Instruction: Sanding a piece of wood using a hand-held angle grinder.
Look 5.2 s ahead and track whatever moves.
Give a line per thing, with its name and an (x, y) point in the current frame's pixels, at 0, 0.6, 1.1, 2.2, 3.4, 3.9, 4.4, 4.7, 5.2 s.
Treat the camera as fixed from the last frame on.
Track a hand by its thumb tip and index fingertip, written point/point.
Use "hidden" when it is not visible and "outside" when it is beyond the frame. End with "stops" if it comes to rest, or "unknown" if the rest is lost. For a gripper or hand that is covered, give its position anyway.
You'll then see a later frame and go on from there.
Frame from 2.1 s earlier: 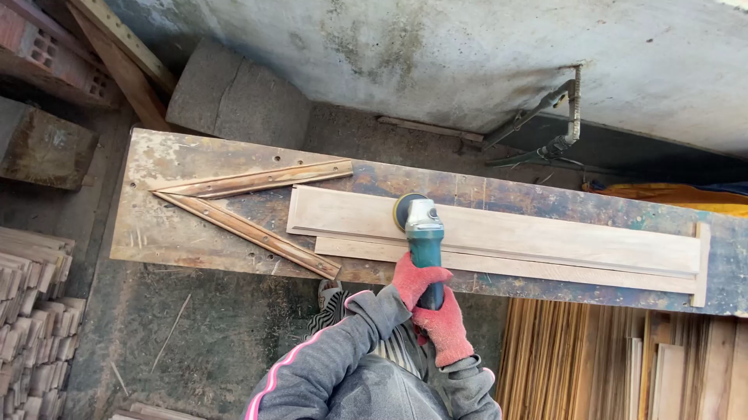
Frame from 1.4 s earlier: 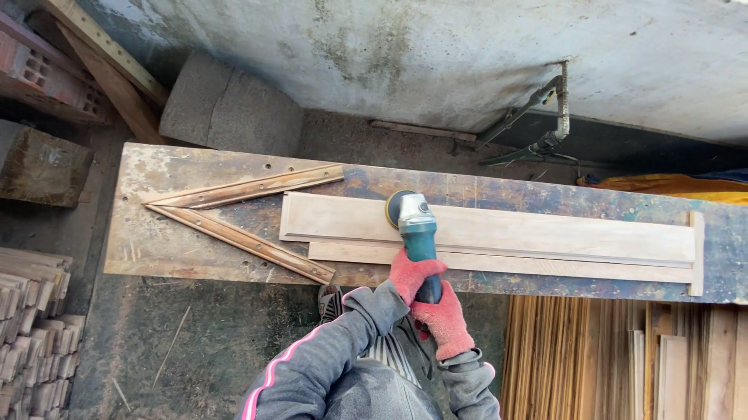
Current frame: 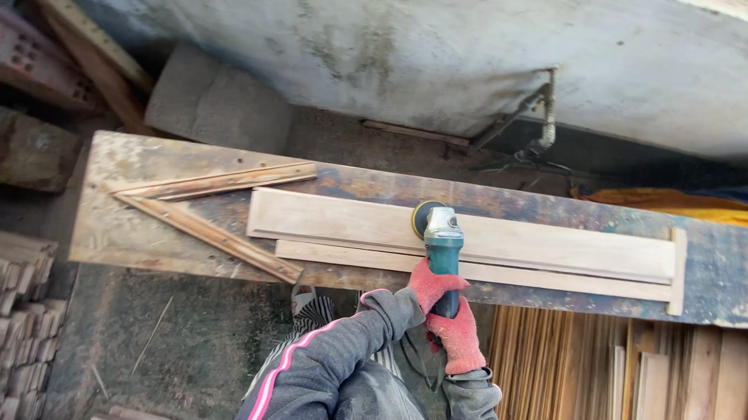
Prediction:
teal angle grinder with sanding disc: (442, 249) (319, 248) (357, 241) (387, 248) (476, 260) (429, 253) (314, 244) (322, 247) (480, 269)
left hand: (461, 283)/(450, 267) (349, 273)/(336, 261) (387, 264)/(371, 253) (417, 275)/(400, 263) (496, 295)/(479, 275) (455, 284)/(437, 269) (347, 266)/(334, 255) (358, 269)/(341, 259) (498, 302)/(486, 288)
right hand: (427, 317)/(440, 307) (310, 322)/(332, 302) (356, 313)/(370, 293) (386, 316)/(400, 302) (449, 321)/(467, 316) (411, 320)/(432, 311) (317, 313)/(333, 293) (328, 322)/(346, 299) (458, 330)/(473, 323)

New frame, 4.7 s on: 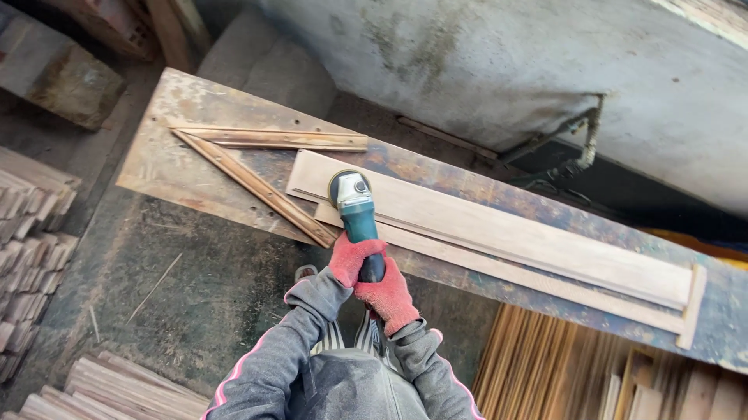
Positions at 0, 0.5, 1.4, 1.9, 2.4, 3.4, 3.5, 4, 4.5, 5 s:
teal angle grinder with sanding disc: (358, 218) (508, 269) (342, 206) (405, 225) (509, 260) (399, 208) (428, 218) (503, 241) (374, 212) (403, 212)
left hand: (389, 246)/(372, 235) (522, 303)/(510, 289) (371, 228)/(357, 219) (429, 253)/(415, 243) (525, 296)/(513, 282) (425, 232)/(412, 221) (454, 245)/(439, 232) (521, 275)/(504, 262) (398, 236)/(389, 228) (431, 236)/(415, 224)
right hand: (352, 290)/(371, 274) (477, 323)/(491, 320) (341, 277)/(357, 256) (394, 292)/(411, 277) (481, 318)/(494, 312) (391, 277)/(408, 263) (414, 285)/(431, 275) (482, 299)/(490, 294) (376, 280)/(389, 262) (394, 279)/(412, 264)

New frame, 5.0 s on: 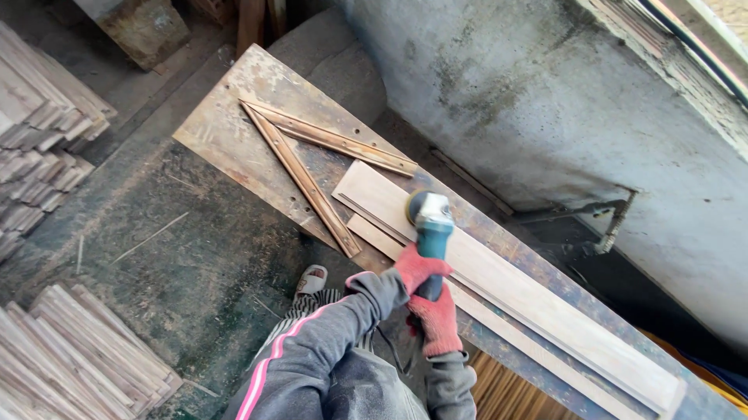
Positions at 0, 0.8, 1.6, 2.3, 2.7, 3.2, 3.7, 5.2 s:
teal angle grinder with sanding disc: (431, 238) (417, 227) (493, 286) (507, 301) (418, 244) (365, 225) (376, 232) (367, 234)
left hand: (450, 269)/(436, 253) (434, 258)/(424, 244) (502, 321)/(489, 300) (517, 342)/(503, 317) (432, 280)/(420, 261) (385, 258)/(372, 244) (396, 266)/(385, 253) (391, 262)/(380, 253)
right hand: (403, 297)/(422, 289) (391, 288)/(411, 281) (451, 331)/(468, 332) (462, 344)/(479, 348) (384, 302)/(405, 298) (347, 287)/(368, 276) (353, 294)/(373, 284) (357, 300)/(378, 288)

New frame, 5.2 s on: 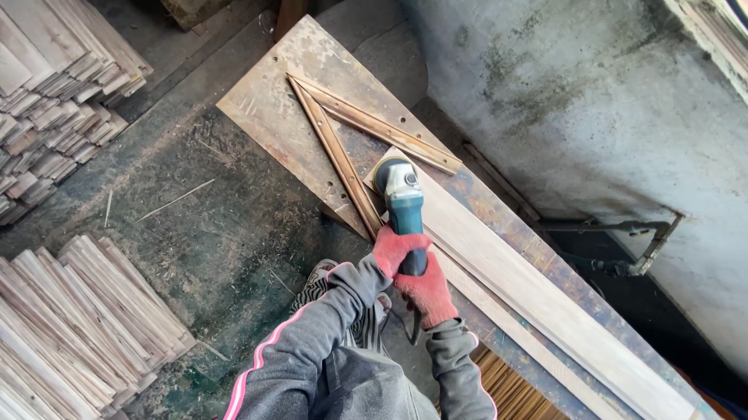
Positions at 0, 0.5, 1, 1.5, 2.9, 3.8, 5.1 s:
teal angle grinder with sanding disc: (406, 211) (505, 291) (442, 251) (390, 196) (448, 217) (417, 171) outside
wide pale grooved wooden plank: (526, 293) (526, 293) (526, 293) (526, 293) (526, 293) (526, 293) (484, 228)
left hand: (428, 242)/(416, 231) (515, 329)/(503, 306) (454, 288)/(444, 268) (411, 231)/(399, 218) (456, 252)/(452, 240) (433, 207)/(418, 191) (534, 250)/(537, 225)
right hand: (391, 277)/(411, 266) (469, 344)/(480, 336) (410, 311)/(427, 300) (363, 255)/(390, 243) (408, 268)/(429, 265) (384, 231)/(406, 220) outside

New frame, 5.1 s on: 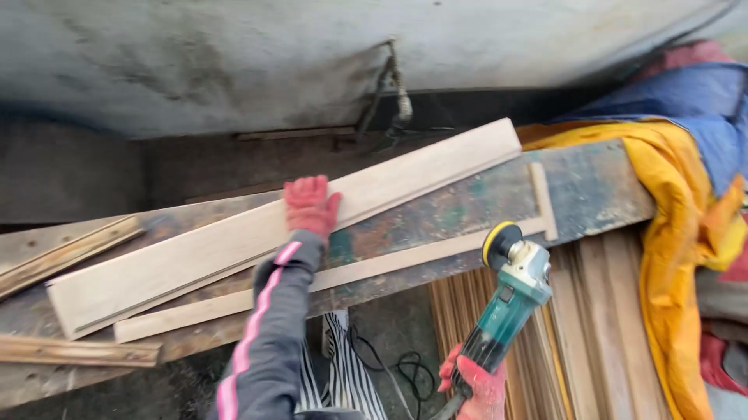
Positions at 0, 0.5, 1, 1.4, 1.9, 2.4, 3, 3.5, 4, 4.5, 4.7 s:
teal angle grinder with sanding disc: (510, 306) (519, 330) (396, 276) (280, 282) (209, 304) (362, 278) (229, 279) (402, 255) (305, 277) (337, 283) (268, 294)
wide pale grooved wooden plank: (292, 226) (320, 248) (373, 235) (345, 241) (339, 245) (343, 239) (361, 226) (353, 227) stops
left hand: (340, 200)/(321, 179) (358, 230)/(349, 215) (147, 260)/(125, 253) (119, 293)/(105, 272) (110, 299)/(94, 278) (119, 297)/(80, 284) (113, 283)/(74, 271) (109, 284)/(68, 271) (106, 287)/(68, 273) (103, 290)/(68, 277) (104, 288)/(72, 277)
right hand: (463, 363)/(459, 349) (477, 381)/(474, 370) (378, 343)/(385, 321) (273, 358)/(291, 334) (211, 382)/(235, 349) (323, 336)/(350, 329) (225, 353)/(256, 323) (367, 314)/(391, 309) (289, 350)/(315, 330) (304, 351)/(332, 334) (252, 376)/(279, 341)

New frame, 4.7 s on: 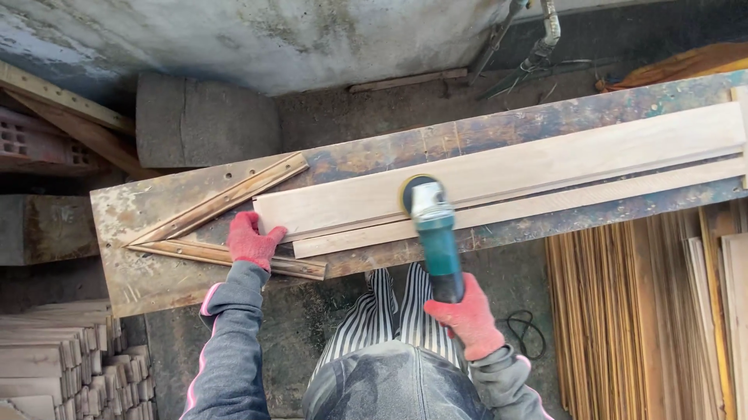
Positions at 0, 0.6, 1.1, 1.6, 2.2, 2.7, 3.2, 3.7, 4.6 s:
teal angle grinder with sanding disc: (435, 236) (370, 252) (452, 221) (390, 226) (535, 203) (367, 243) (434, 251) (359, 265) (350, 269)
wide pale grooved wooden plank: (503, 171) (511, 176) (508, 184) (513, 180) (494, 184) (502, 183) (491, 186) (499, 183) (488, 186)
right hand: (429, 309)/(446, 280) (390, 327)/(400, 288) (442, 296)/(460, 271) (394, 291)/(413, 269) (500, 267)/(526, 260) (358, 315)/(382, 298) (403, 316)/(427, 307) (360, 333)/(381, 310) (358, 345)/(376, 309)

